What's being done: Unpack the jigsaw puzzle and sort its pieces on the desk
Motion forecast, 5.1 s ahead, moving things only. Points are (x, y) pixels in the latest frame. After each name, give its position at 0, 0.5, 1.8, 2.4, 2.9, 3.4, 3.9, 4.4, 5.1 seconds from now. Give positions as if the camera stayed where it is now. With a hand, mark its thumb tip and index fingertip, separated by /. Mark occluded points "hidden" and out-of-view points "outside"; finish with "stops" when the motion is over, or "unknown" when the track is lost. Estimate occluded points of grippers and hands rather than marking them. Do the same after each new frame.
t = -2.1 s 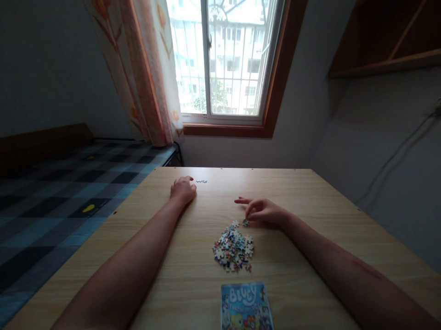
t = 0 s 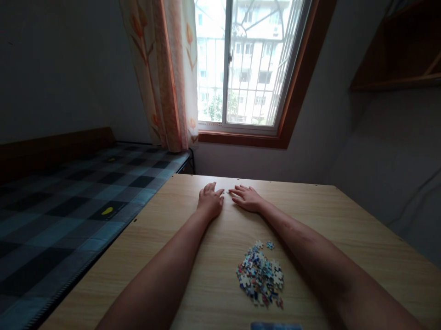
left hand: (222, 197)/(224, 190) (223, 197)/(223, 193) (205, 192)/(205, 183) (206, 193)/(205, 184) (209, 192)/(210, 188) (223, 198)/(222, 205) (229, 211)/(224, 217) (246, 234)/(233, 239) (247, 257)/(234, 247)
right hand: (232, 199)/(229, 190) (232, 201)/(229, 191) (232, 200)/(229, 192) (235, 196)/(232, 188) (244, 191)/(239, 182) (265, 216)/(255, 205) (268, 230)/(258, 220) (268, 244)/(259, 238) (262, 263)/(257, 256)

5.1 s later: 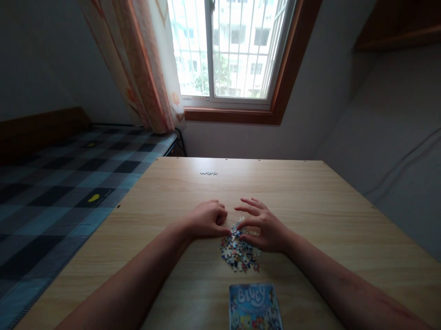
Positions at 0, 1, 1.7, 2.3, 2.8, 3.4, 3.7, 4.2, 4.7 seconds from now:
small blue patterned puzzle piece: hidden hidden (238, 234) (242, 218) (242, 217) (209, 194) (200, 194) (196, 183) (193, 175)
navy and white puzzle piece: (238, 233) (245, 213) stops
left hand: (229, 234)/(216, 227) (232, 223)/(214, 224) (231, 213)/(213, 221) (239, 221)/(239, 222) (242, 220)/(242, 219) (206, 193)/(207, 197) (195, 193)/(199, 190) (195, 193)/(198, 195) (192, 179)/(194, 175)
right hand: (242, 238)/(238, 233) (254, 213)/(243, 213) (240, 238)/(239, 232) (243, 218)/(244, 218) (243, 215)/(243, 216) (252, 202)/(248, 202) stops

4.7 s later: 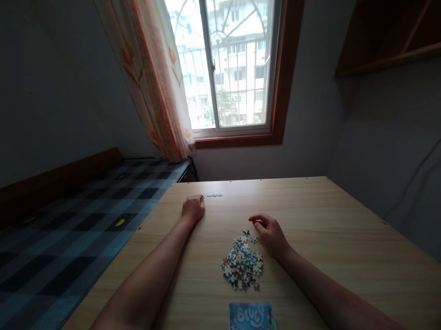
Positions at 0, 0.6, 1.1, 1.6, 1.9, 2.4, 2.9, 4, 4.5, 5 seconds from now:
left hand: (202, 201)/(204, 198) (202, 201)/(203, 199) (203, 200)/(205, 198) (204, 200)/(205, 198) (204, 200)/(205, 197) (204, 200)/(205, 197) (214, 200)/(210, 206) (219, 203)/(211, 212) stops
right hand: (254, 222)/(249, 221) (255, 222)/(251, 222) (255, 223)/(251, 223) (255, 223)/(250, 224) (255, 223)/(250, 223) (256, 223)/(251, 223) (250, 237)/(246, 233) (250, 247)/(242, 242) (252, 241)/(249, 242) (258, 249)/(243, 246)

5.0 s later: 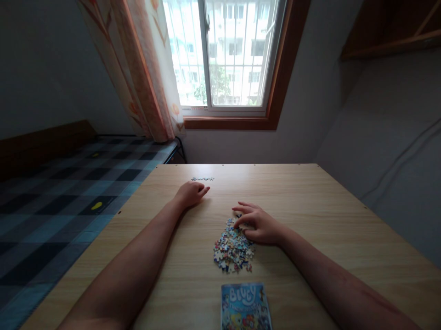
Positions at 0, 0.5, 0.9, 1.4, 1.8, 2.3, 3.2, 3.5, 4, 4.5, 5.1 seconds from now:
small dark multicolored puzzle piece: hidden hidden hidden (242, 234) (241, 219) (239, 222) (245, 207) (242, 208) (226, 190) (218, 180) (219, 180)
right hand: (249, 233)/(235, 230) (248, 234)/(233, 231) (248, 235)/(238, 232) (250, 234)/(246, 233) (246, 223)/(240, 220) (242, 227)/(239, 224) (247, 205)/(246, 207) (243, 206)/(245, 201) (224, 188)/(230, 177) (217, 178)/(223, 168) (218, 176)/(220, 168)

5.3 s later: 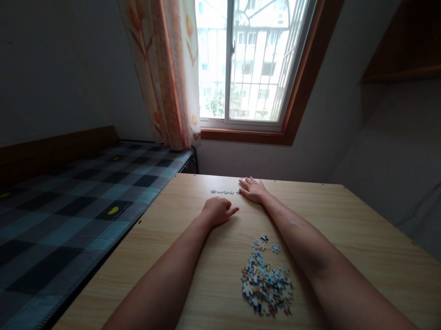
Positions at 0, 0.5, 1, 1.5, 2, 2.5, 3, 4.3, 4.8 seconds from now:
left hand: (238, 209)/(227, 215) (238, 208)/(227, 215) (238, 208)/(228, 215) (238, 208)/(228, 215) (237, 208)/(228, 214) (236, 207)/(227, 214) (235, 205)/(224, 212) (237, 235)/(238, 227) (243, 235)/(246, 231)

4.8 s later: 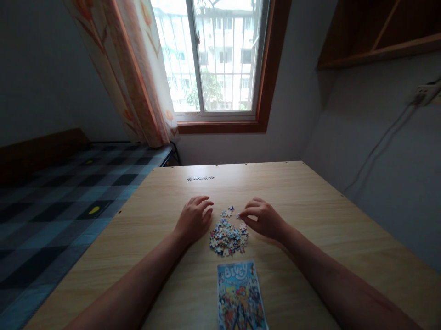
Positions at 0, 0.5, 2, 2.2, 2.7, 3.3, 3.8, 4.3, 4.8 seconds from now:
small pale puzzle piece: hidden hidden hidden hidden (242, 227) (246, 221) (247, 215) stops
left hand: (211, 210)/(214, 207) (223, 219)/(225, 220) (204, 207)/(206, 209) stops
right hand: (241, 218)/(240, 222) (233, 224)/(229, 221) (248, 215)/(244, 212) (248, 214)/(244, 213) (246, 227)/(243, 229) (252, 220)/(249, 223) (253, 231)/(245, 233) (251, 240)/(246, 240) (260, 225)/(251, 230)

